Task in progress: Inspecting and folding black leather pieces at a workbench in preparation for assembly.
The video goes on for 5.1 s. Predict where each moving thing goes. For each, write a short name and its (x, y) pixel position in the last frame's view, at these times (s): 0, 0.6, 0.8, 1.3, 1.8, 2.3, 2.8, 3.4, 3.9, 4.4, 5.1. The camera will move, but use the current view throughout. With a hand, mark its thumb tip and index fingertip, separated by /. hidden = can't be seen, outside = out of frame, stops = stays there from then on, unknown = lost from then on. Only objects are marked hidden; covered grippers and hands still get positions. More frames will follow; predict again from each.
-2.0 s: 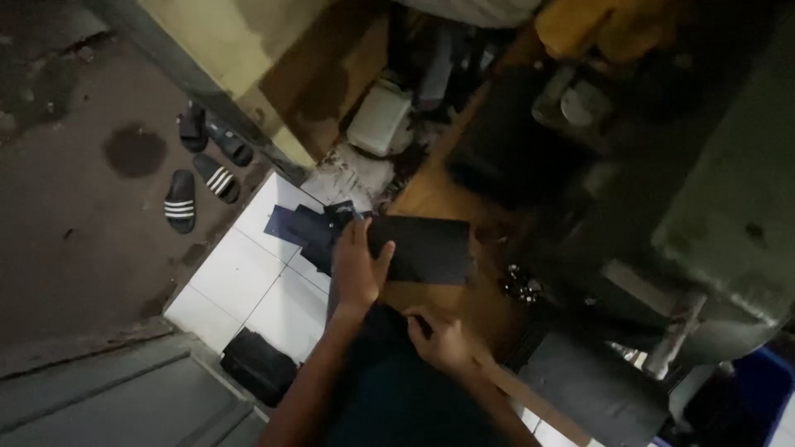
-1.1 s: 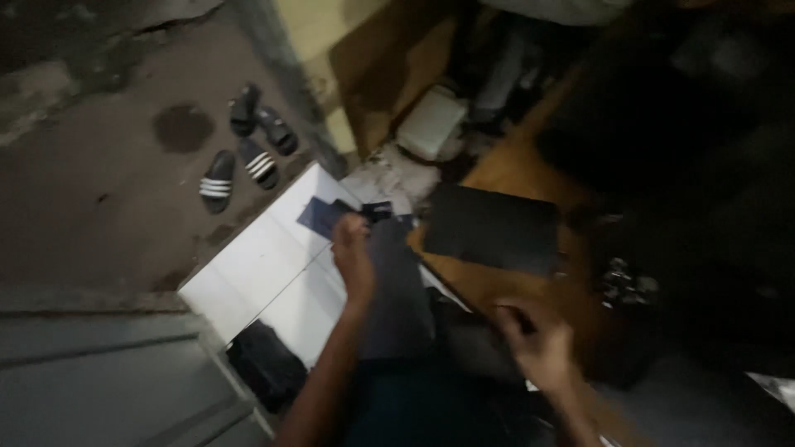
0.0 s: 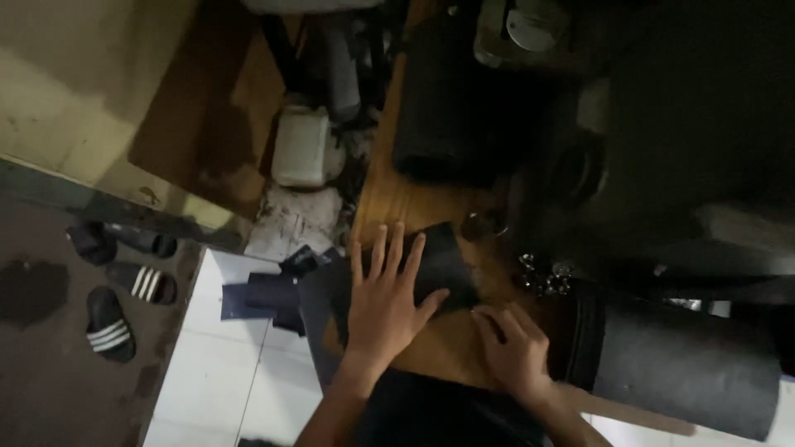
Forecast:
black leather piece with blue backing: (410, 276) (401, 272) (419, 306) (447, 333) (380, 291) (406, 313) (419, 315) (425, 328) (416, 301) (439, 310) (421, 302)
round metal snap: hidden hidden hidden (576, 363) (566, 393) (590, 400) (565, 374) (539, 382) (493, 351) (497, 345) (497, 345)
left hand: (446, 292)/(421, 235) (439, 285)/(414, 220) (445, 281)/(424, 260) (416, 217)/(448, 188) (437, 328)/(458, 290) (479, 361)/(474, 321) (479, 361)/(478, 334) (467, 375)/(469, 353) (406, 336)/(413, 321) (374, 346)/(348, 325) (372, 338)/(351, 322)
right hand: (469, 312)/(475, 309) (483, 317)/(489, 311) (493, 312)/(497, 308) (542, 322)/(542, 316) (515, 351)/(520, 346) (537, 356)/(544, 349) (530, 345)/(531, 340) (508, 358)/(510, 342) (479, 346)/(499, 324) (529, 314)/(526, 287) (512, 299)/(515, 290)

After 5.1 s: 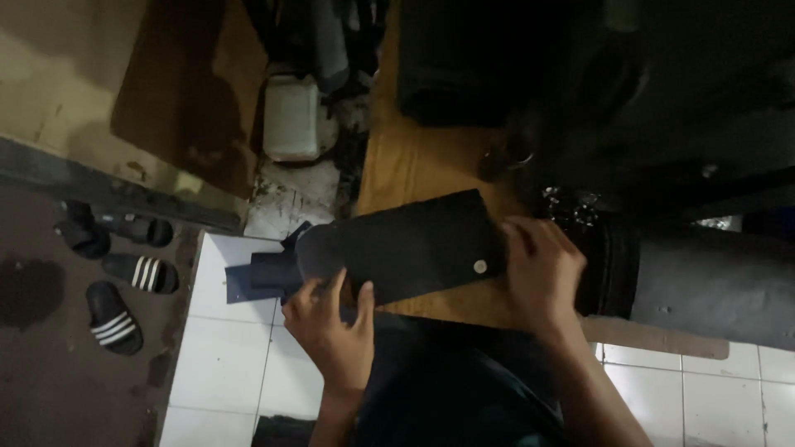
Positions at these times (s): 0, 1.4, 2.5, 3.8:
black leather piece with blue backing: (416, 246) (440, 252) (410, 267) (410, 220)
round metal snap: (479, 266) (479, 266) (494, 255) (478, 192)
round metal snap: hidden (462, 317) hidden (409, 318)
left hand: (369, 286)/(345, 271) (458, 322)/(458, 306) (378, 303)/(361, 290) (394, 310)/(394, 311)
right hand: (511, 229)/(512, 219) (460, 326)/(475, 319) (493, 252)/(500, 254) (429, 313)/(419, 314)

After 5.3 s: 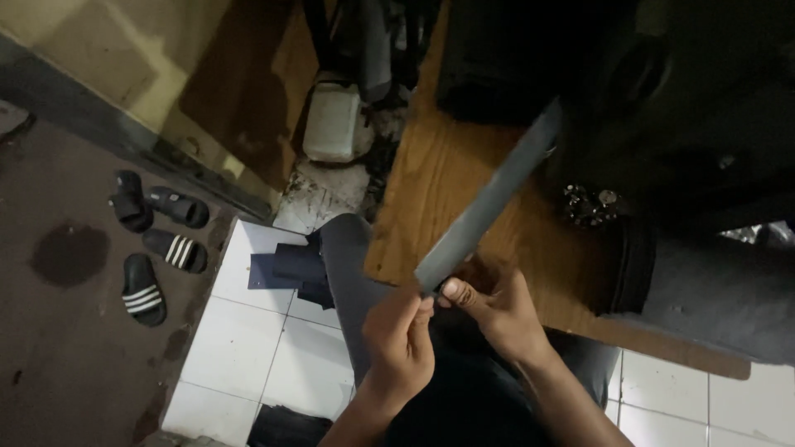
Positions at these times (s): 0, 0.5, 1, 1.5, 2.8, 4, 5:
black leather piece with blue backing: (488, 201) (453, 207) (481, 209) (449, 223) (431, 205) (442, 208) (437, 213)
dark metal cylinder tool: (543, 160) (543, 160) (543, 160) (543, 160) (510, 249) (500, 232) (561, 257)
left hand: (427, 304)/(431, 307) (444, 339)/(453, 307) (481, 231)/(482, 221) (463, 247)/(465, 224) (466, 233)/(467, 202) (450, 242)/(458, 199) (471, 227)/(443, 194)
right hand: (443, 288)/(442, 275) (447, 293)/(430, 268) (475, 282)/(438, 281) (540, 183)/(615, 152) (496, 233)/(494, 236) (500, 212)/(493, 211) (594, 242)/(582, 241)

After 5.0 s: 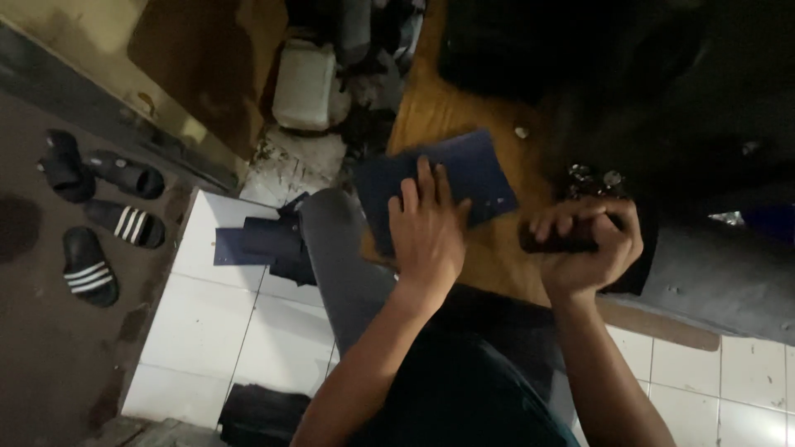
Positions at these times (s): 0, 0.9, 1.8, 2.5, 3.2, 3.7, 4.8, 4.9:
black leather piece with blue backing: (435, 189) (442, 188) (448, 189) (450, 193) (431, 195) (389, 231) outside (547, 6)
dark metal cylinder tool: (565, 233) (406, 246) (426, 232) (432, 228) (576, 215) (599, 205) stops
round metal snap: hidden hidden hidden hidden hidden (302, 247) outside (519, 0)
left hand: (469, 203)/(439, 168) (412, 250)/(402, 201) (418, 266)/(399, 196) (417, 277)/(400, 201) (424, 276)/(422, 240) (284, 258)/(297, 256) (472, 18)/(445, 6) (467, 63)/(461, 39)
right hand: (602, 219)/(588, 217) (389, 258)/(388, 241) (406, 233)/(407, 228) (418, 230)/(414, 222) (575, 198)/(586, 193) (516, 267)/(545, 213) (487, 282)/(499, 258) (511, 265)/(546, 238)

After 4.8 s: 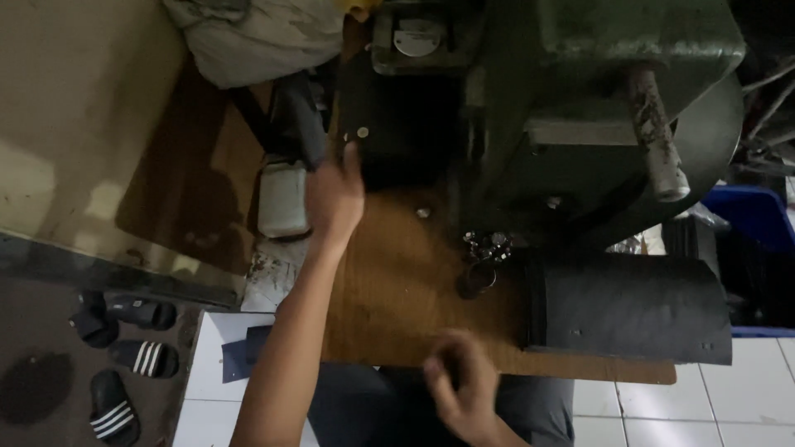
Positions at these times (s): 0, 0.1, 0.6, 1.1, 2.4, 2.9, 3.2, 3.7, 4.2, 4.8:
black leather piece with blue backing: (395, 114) (410, 121) stops
dark metal cylinder tool: (477, 279) (477, 279) (425, 254) (418, 218) stops
round metal snap: hidden hidden hidden hidden (494, 335) (466, 350) (489, 365) (528, 393) (568, 410) (578, 434)
small metal snap half: hidden hidden hidden hidden (478, 335) (455, 346) (457, 311) (460, 257) stops
left hand: (352, 150)/(338, 142) (354, 186)/(348, 167) (431, 263)/(406, 265) (402, 233)/(387, 236) (484, 339)/(490, 331) (467, 352)/(460, 335) (448, 335)/(450, 318) (460, 317)/(456, 296) (574, 412)/(566, 389) (569, 436)/(575, 428)
right hand: (430, 361)/(434, 336) (451, 339)/(482, 303) (422, 322)/(446, 257) (473, 351)/(472, 343) (500, 343)/(500, 334) (468, 355)/(472, 350) (457, 405)/(453, 402) (531, 408)/(544, 404) (558, 423)/(576, 409) (579, 446)/(581, 433)

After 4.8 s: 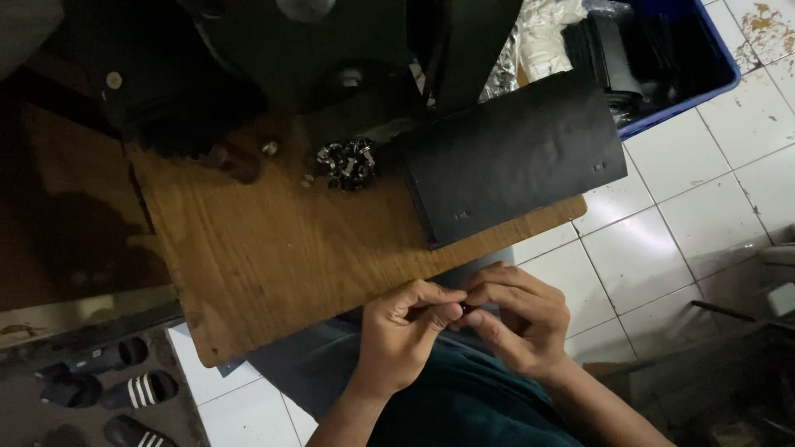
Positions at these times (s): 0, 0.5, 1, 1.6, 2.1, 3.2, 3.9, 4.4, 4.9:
black leather piece: (515, 159) (518, 169) (464, 200) (239, 326) (255, 310) (298, 331) (247, 350) (267, 350) (256, 312)
round metal snap: (465, 307) (615, 209) (504, 258) (379, 313) (332, 308) (331, 301) (318, 326) (316, 319) (302, 296)
left hand: (458, 313)/(462, 302) (447, 240)/(417, 199) (378, 309)/(349, 250) (287, 339)/(299, 338) (310, 330)/(312, 320) (347, 336)/(328, 320) (294, 358)/(308, 353) (318, 349)/(321, 340) (277, 321)/(302, 326)
right hand: (466, 318)/(467, 305) (611, 218)/(621, 211) (575, 274)/(582, 265) (385, 323)/(394, 307) (333, 318)/(334, 304) (337, 304)/(329, 286) (322, 328)/(313, 316) (319, 321)/(315, 309) (337, 211)/(324, 175)

